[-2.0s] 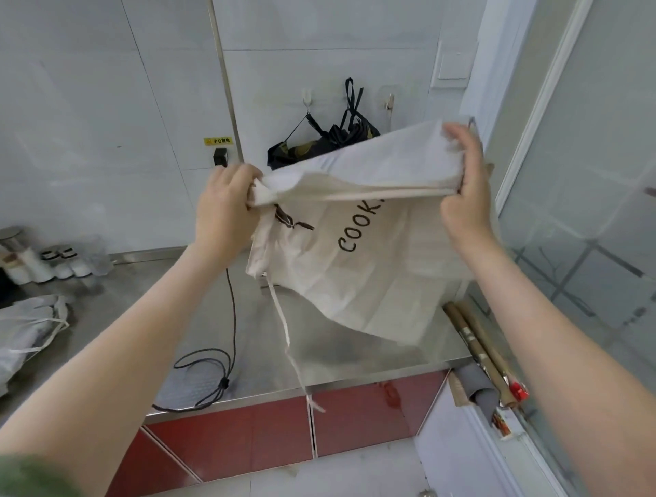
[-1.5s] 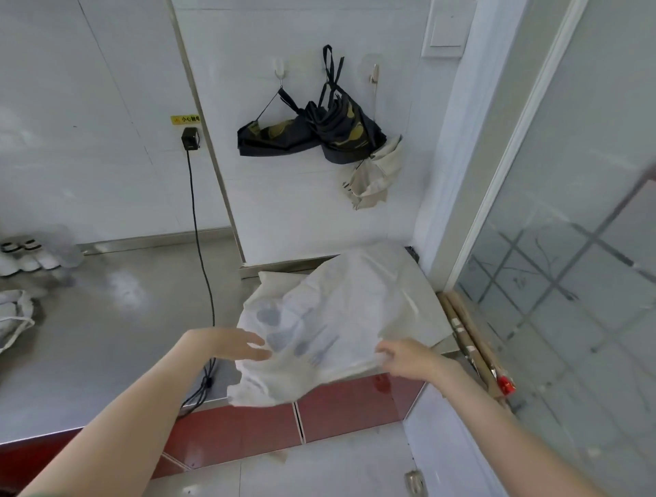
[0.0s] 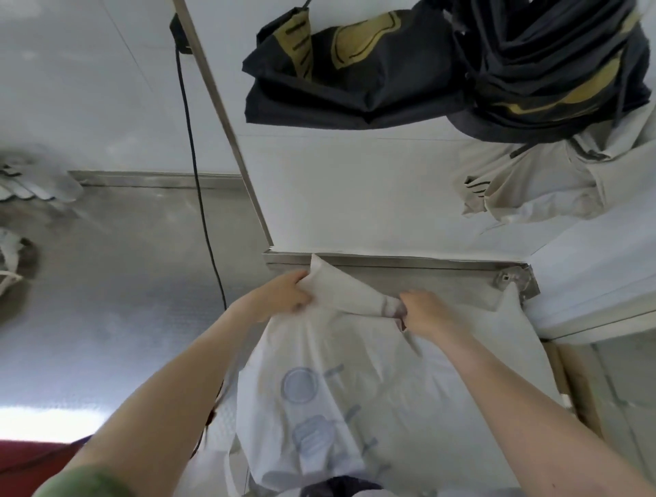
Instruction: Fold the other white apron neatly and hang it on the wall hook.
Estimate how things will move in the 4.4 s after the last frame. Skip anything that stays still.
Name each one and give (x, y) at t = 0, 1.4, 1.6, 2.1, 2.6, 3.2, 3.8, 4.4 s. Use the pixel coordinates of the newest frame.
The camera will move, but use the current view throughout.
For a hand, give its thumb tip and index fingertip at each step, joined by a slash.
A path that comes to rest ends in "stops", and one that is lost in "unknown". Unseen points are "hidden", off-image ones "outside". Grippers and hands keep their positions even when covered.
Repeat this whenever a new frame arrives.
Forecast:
white apron with black cooking print: (379, 389) (361, 391) (358, 383) (343, 355) (355, 365) (359, 381) (367, 370) (362, 357)
left hand: (307, 302)/(318, 287) (259, 341)/(246, 306) (258, 328)/(244, 304) (232, 257)/(227, 258) (229, 249)/(233, 244) (280, 290)/(271, 298) (267, 292)/(274, 295) (275, 356)/(317, 322)
right hand: (403, 315)/(402, 306) (390, 342)/(383, 308) (389, 311)/(394, 308) (444, 323)/(443, 312) (469, 392)/(445, 366) (463, 364)/(483, 360) (528, 304)/(522, 305) (470, 378)/(476, 373)

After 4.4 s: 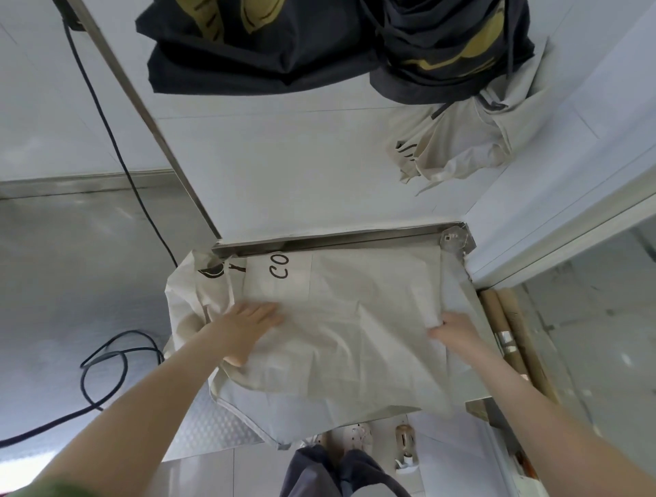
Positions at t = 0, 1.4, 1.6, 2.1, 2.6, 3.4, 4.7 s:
white apron with black cooking print: (328, 333) (317, 353) (328, 348) (321, 346) (302, 340) (277, 352) (246, 369)
left hand: (241, 349)/(279, 309) (229, 279)/(259, 266) (220, 244)/(226, 234) (254, 280)/(262, 268) (198, 226)/(183, 225) (95, 229)/(113, 235) outside
right hand: (427, 333)/(433, 328) (248, 237)/(246, 248) (256, 269)/(267, 251) (274, 238)/(274, 243) (254, 255)/(266, 242) (233, 268)/(217, 248) (243, 286)/(245, 299)

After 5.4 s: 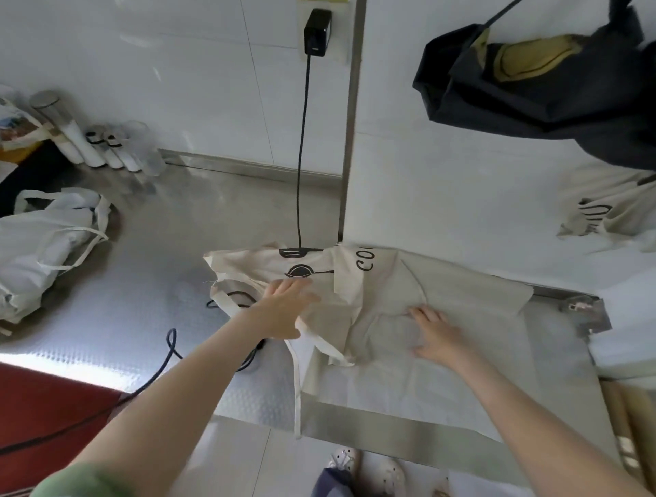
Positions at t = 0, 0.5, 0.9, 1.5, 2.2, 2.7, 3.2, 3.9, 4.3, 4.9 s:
white apron with black cooking print: (374, 328) (377, 326) (385, 331) (389, 345) (401, 360) (405, 369) (402, 366) (397, 382) (405, 385) (608, 463)
left hand: (295, 326)/(319, 291) (316, 319)/(320, 314) (321, 305)/(327, 308) (371, 319)/(376, 311) (344, 279)/(344, 277) (348, 283)/(339, 291) (368, 277)/(351, 285) (429, 327)/(411, 319) (451, 333)/(442, 334) (608, 430)/(581, 399)
right hand: (410, 348)/(410, 306) (482, 368)/(515, 378) (509, 385)/(513, 381) (536, 389)/(535, 402) (550, 371)/(587, 356) (415, 301)/(421, 307) (461, 310)/(462, 310) (526, 390)/(539, 371) (541, 424)/(539, 421) outside

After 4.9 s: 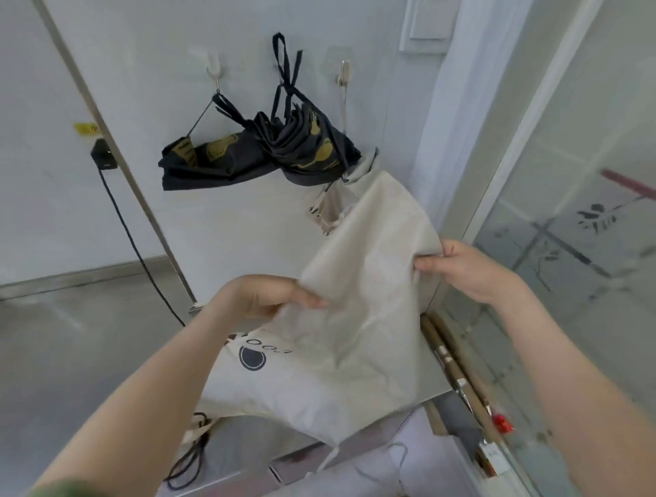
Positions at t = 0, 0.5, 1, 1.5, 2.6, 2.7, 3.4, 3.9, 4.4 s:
white apron with black cooking print: (333, 333) (382, 342) (380, 322) (473, 254) (445, 292) (461, 298) (488, 294) (513, 310) (547, 341)
left hand: (331, 317)/(333, 313) (389, 241)/(376, 244) (392, 80)/(421, 127) (496, 38)/(530, 56) (497, 92)/(516, 87) (509, 102)/(527, 91) (547, 103)/(531, 124) (522, 114)/(532, 135) (516, 151)/(536, 163)
right hand: (418, 267)/(398, 261) (445, 237)/(436, 231) (534, 140)/(514, 154) outside (586, 118)/(613, 55) (614, 105)/(618, 84) outside outside outside

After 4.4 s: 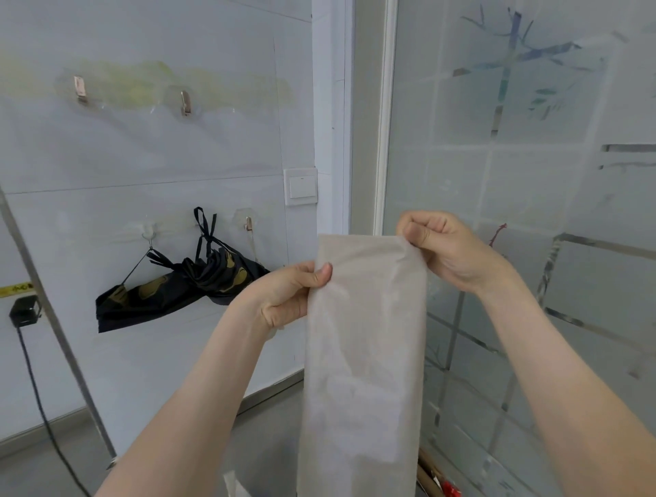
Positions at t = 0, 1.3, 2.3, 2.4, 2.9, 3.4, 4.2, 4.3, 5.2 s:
white apron with black cooking print: (364, 369) (396, 344) (354, 379) (349, 380) (351, 389) (324, 386) (336, 384) (329, 387) (324, 375)
left hand: (334, 269)/(350, 273) (372, 247)/(383, 254) (333, 277)/(345, 280) (325, 277)/(337, 279) (321, 276)/(336, 287) (312, 285)/(320, 290) (310, 286)/(319, 293) (302, 279)/(305, 306) (303, 345)/(311, 351)
right hand: (404, 223)/(400, 249) (466, 207)/(426, 212) (403, 296)/(387, 297) (394, 307)/(383, 305) (386, 285)/(374, 288) (370, 291)/(356, 290) (374, 278)/(371, 285) (372, 278)/(377, 287) (341, 315)/(341, 313)

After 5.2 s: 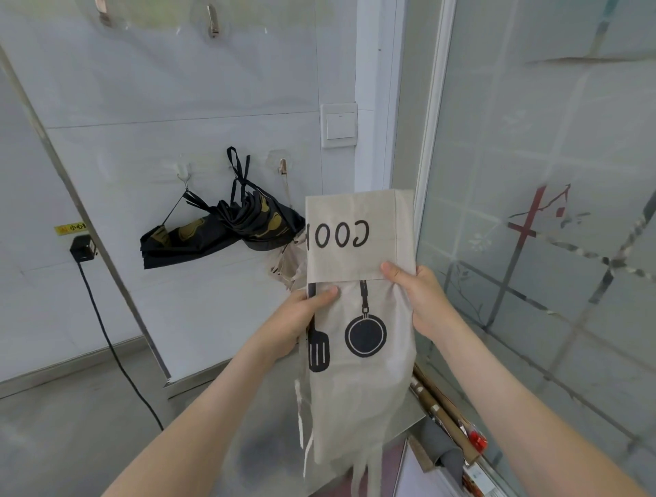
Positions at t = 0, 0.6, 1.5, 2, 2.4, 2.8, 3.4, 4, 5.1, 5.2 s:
white apron with black cooking print: (359, 323) (331, 353) (320, 352) (309, 359) (303, 344) (283, 394) (270, 428) (273, 446) (289, 443) (295, 438)
left hand: (339, 291)/(346, 298) (280, 262)/(302, 277) (297, 302)/(303, 308) (284, 305)/(276, 312) (277, 319)/(278, 312) (241, 384)/(239, 375) (244, 421)/(235, 423) (291, 414)/(306, 388) (313, 411)/(308, 413) (312, 397)/(315, 394)
right hand: (380, 264)/(378, 263) (348, 305)/(342, 301) (353, 300)/(346, 303) (335, 308)/(329, 306) (324, 297)/(322, 290) (303, 368)/(309, 344) (302, 426)/(310, 414) (334, 442)/(317, 414) (360, 419)/(361, 431) (353, 417)/(351, 428)

